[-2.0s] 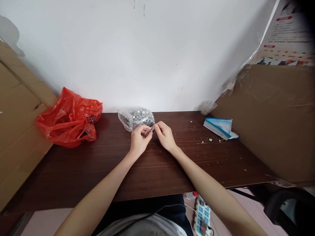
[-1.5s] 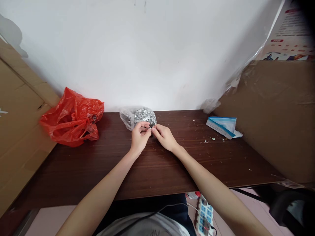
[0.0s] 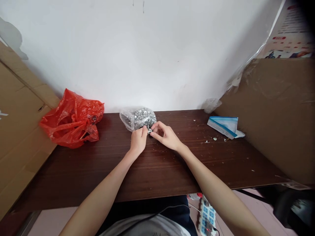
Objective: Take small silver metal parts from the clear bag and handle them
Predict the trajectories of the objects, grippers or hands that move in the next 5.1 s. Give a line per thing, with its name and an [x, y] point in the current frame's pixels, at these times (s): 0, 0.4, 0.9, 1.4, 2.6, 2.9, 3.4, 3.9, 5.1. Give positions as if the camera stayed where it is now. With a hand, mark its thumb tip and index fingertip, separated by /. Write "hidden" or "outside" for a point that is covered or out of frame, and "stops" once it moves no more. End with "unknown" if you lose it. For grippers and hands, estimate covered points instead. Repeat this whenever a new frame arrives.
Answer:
left hand: [146, 126]/[144, 138] [148, 127]/[146, 139] [148, 127]/[146, 139] [150, 129]/[148, 139] [148, 127]/[146, 139] [149, 128]/[148, 139] stops
right hand: [151, 132]/[152, 132] [153, 129]/[157, 140] [150, 134]/[151, 134] [152, 133]/[155, 135] [151, 134]/[155, 142] [152, 133]/[155, 140] [151, 134]/[154, 139] [151, 135]/[154, 138] [153, 136]/[156, 142]

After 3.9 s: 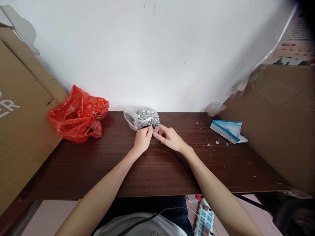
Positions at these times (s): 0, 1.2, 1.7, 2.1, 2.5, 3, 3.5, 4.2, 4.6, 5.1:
left hand: [152, 127]/[151, 138] [153, 127]/[153, 138] [153, 127]/[152, 138] [152, 126]/[152, 137] [154, 128]/[154, 137] [151, 127]/[151, 137] [154, 128]/[153, 136] [158, 131]/[158, 128] stops
right hand: [155, 134]/[157, 137] [155, 135]/[159, 141] [156, 134]/[157, 138] [156, 133]/[157, 135] [156, 133]/[159, 138] [157, 135]/[158, 136] [157, 133]/[159, 137] [162, 126]/[163, 125] [159, 131]/[159, 128] [160, 128]/[161, 133]

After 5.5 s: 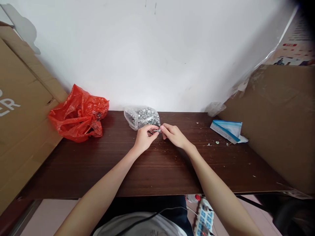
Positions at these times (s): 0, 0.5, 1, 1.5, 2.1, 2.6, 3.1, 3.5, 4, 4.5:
left hand: [159, 132]/[160, 129] [158, 132]/[158, 128] [159, 133]/[160, 130] [161, 133]/[161, 131] [160, 132]/[161, 134] [162, 134]/[161, 131] [165, 135]/[161, 137] [156, 125]/[161, 133] [155, 124]/[160, 135] [156, 124]/[160, 132]

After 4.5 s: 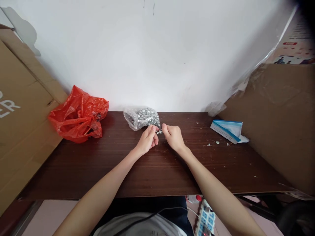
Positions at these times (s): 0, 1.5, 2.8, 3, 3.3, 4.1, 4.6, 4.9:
left hand: [155, 125]/[160, 132] [152, 122]/[160, 131] [154, 124]/[161, 139] [150, 121]/[155, 130] [154, 124]/[159, 139] [157, 125]/[161, 136] [162, 133]/[167, 140] [161, 133]/[166, 135]

